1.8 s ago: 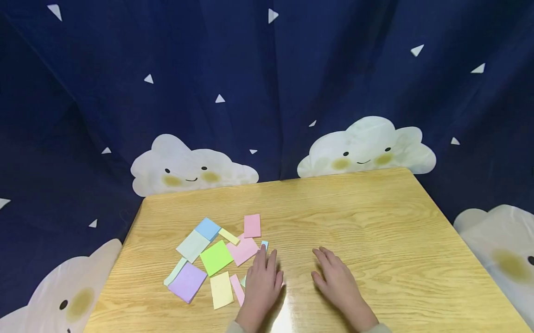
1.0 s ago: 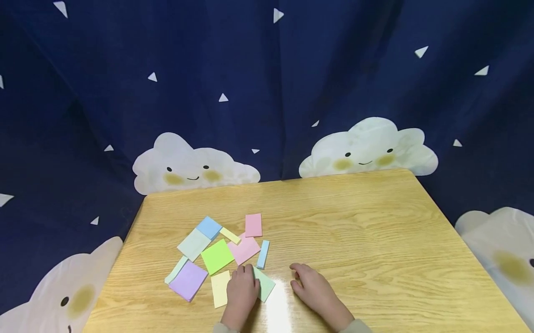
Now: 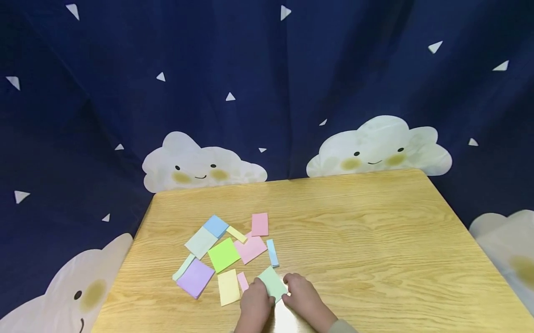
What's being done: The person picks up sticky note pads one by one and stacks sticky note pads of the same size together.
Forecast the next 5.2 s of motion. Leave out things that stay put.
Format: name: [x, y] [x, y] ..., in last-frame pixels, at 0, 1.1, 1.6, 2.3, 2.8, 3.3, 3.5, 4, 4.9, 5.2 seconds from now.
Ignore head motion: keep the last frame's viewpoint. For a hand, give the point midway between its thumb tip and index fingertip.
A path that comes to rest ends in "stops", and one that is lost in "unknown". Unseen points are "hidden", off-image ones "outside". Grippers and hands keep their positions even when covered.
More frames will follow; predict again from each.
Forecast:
mint green rectangular sticky note pad: [272, 284] [306, 275] [322, 273] [345, 271] [358, 271] stops
left hand: [268, 292] [302, 287] [317, 285] [339, 288] [355, 294] [342, 285] [332, 280] [316, 276] [298, 270] [288, 270]
right hand: [288, 289] [320, 281] [336, 281] [359, 280] [374, 281] stops

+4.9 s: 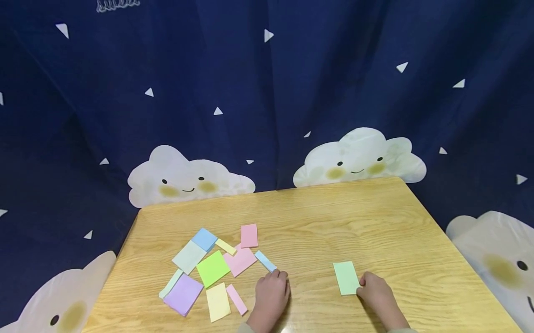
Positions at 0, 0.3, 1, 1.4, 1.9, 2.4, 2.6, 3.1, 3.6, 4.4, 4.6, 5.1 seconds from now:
yellow rectangular sticky note pad: [218, 302] [218, 302] [218, 302] [218, 300] [218, 299] [221, 299] [223, 298] [223, 298] [220, 300] [224, 293] [226, 288] [240, 284]
left hand: [288, 280] [278, 280] [246, 288] [230, 296] [219, 305] [220, 302] [222, 302] [222, 301] [213, 303] [217, 293] [218, 289] [231, 283]

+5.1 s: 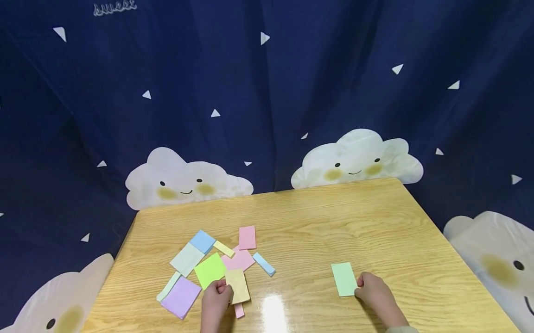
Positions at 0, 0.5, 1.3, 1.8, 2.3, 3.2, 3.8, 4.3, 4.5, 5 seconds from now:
yellow rectangular sticky note pad: [238, 286] [247, 283] [267, 281] [277, 282] [288, 279] [309, 279] [318, 277] [325, 277] [328, 278] [336, 278]
left hand: [229, 285] [241, 283] [261, 280] [272, 279] [282, 277] [303, 276] [314, 275] [320, 275] [323, 275] [331, 276]

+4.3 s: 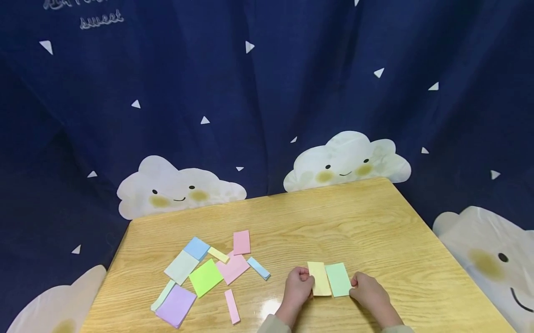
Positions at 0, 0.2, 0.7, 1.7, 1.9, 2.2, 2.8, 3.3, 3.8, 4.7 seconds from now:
yellow rectangular sticky note pad: [320, 278] [323, 279] [330, 279] [338, 279] stops
left hand: [314, 276] [317, 276] [324, 277] [336, 284] [336, 285] [334, 285] [312, 276] [296, 276] [281, 275] [254, 278]

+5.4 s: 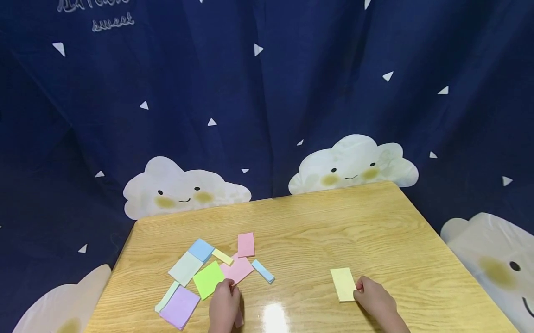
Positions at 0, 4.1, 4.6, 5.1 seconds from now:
purple square sticky note pad: [179, 307] hidden hidden [195, 307]

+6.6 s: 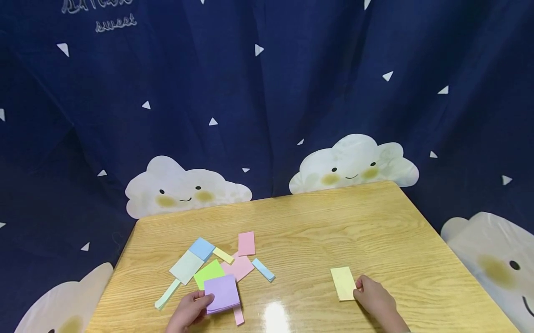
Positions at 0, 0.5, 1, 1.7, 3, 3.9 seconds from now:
purple square sticky note pad: [222, 293] [237, 289] [251, 286] [266, 283] [291, 285] [301, 285]
left hand: [214, 297] [229, 292] [244, 288] [260, 285] [286, 286] [294, 286]

